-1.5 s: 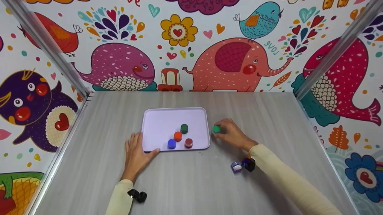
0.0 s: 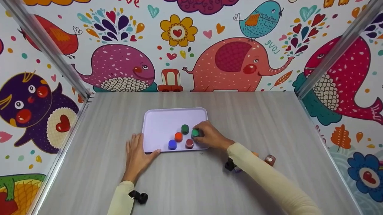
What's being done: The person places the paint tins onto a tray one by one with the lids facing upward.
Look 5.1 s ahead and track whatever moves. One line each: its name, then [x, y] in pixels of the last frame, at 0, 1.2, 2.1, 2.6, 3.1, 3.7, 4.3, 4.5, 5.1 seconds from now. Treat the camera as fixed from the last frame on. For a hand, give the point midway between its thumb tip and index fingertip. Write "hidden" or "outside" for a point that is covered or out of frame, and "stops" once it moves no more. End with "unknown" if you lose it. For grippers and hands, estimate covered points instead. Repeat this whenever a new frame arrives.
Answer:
purple paint tin: [237, 170] [237, 170] [237, 170] [237, 170] [237, 170] [236, 170] [234, 167] [232, 161] [223, 142]
right hand: [193, 138] [208, 136] [225, 142] [231, 151] [237, 162] [236, 171] [234, 171] [232, 166] [223, 147]

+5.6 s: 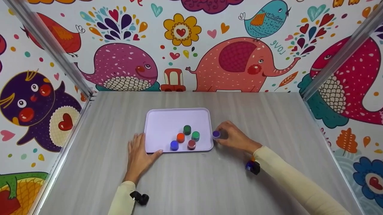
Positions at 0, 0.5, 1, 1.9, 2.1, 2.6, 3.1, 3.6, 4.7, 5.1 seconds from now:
purple paint tin: [216, 135] [208, 128] [199, 125] [189, 120] stops
right hand: [215, 140] [207, 133] [198, 130] [188, 124] [189, 125] [195, 126] [210, 128] [225, 135] [255, 154] [267, 157]

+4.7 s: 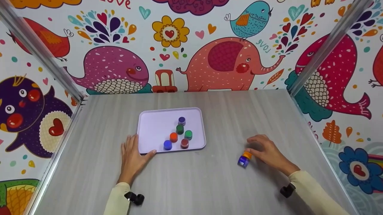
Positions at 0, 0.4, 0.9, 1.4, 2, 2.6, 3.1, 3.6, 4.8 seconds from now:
brown paint tin: [264, 155] [264, 155] [264, 155] [263, 159] [263, 159] [262, 156] [258, 150] [247, 141] [214, 131]
right hand: [246, 149] [257, 151] [263, 156] [260, 160] [260, 162] [259, 159] [255, 153] [245, 144] [212, 137]

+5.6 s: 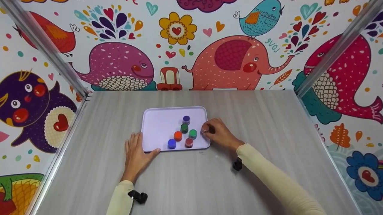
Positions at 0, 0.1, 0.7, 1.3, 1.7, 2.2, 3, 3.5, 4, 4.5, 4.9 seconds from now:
brown paint tin: [205, 128] [203, 128] [198, 127] stops
yellow-orange paint tin: [252, 155] [252, 155] [252, 155] [252, 155] [252, 155] [252, 155] [252, 155] [252, 155] [249, 154] [246, 153] [245, 152]
right hand: [203, 134] [201, 133] [196, 132] [196, 130] [206, 128] [223, 130] [247, 147] [252, 155] [250, 157] [245, 153] [241, 151]

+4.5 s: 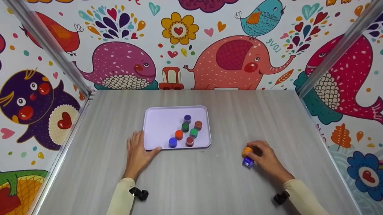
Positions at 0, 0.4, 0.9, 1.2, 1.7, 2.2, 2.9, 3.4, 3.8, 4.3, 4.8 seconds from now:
yellow-orange paint tin: [247, 152] [245, 151] [247, 151] [249, 148] [251, 145] [248, 139] [233, 131] [222, 126] [214, 123] [208, 120] [202, 116]
right hand: [245, 153] [241, 150] [243, 153] [247, 151] [250, 147] [245, 142] [232, 133] [220, 129] [212, 127] [206, 123] [201, 119]

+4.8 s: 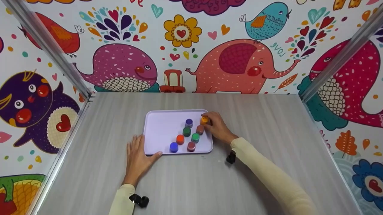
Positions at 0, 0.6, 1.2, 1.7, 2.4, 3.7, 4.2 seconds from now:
dark blue paint tin: [252, 166] [252, 166] [252, 166] [252, 166] [252, 166] [254, 164] [250, 156]
right hand: [202, 123] [199, 122] [210, 124] [225, 132] [243, 150] [250, 167] [248, 159]

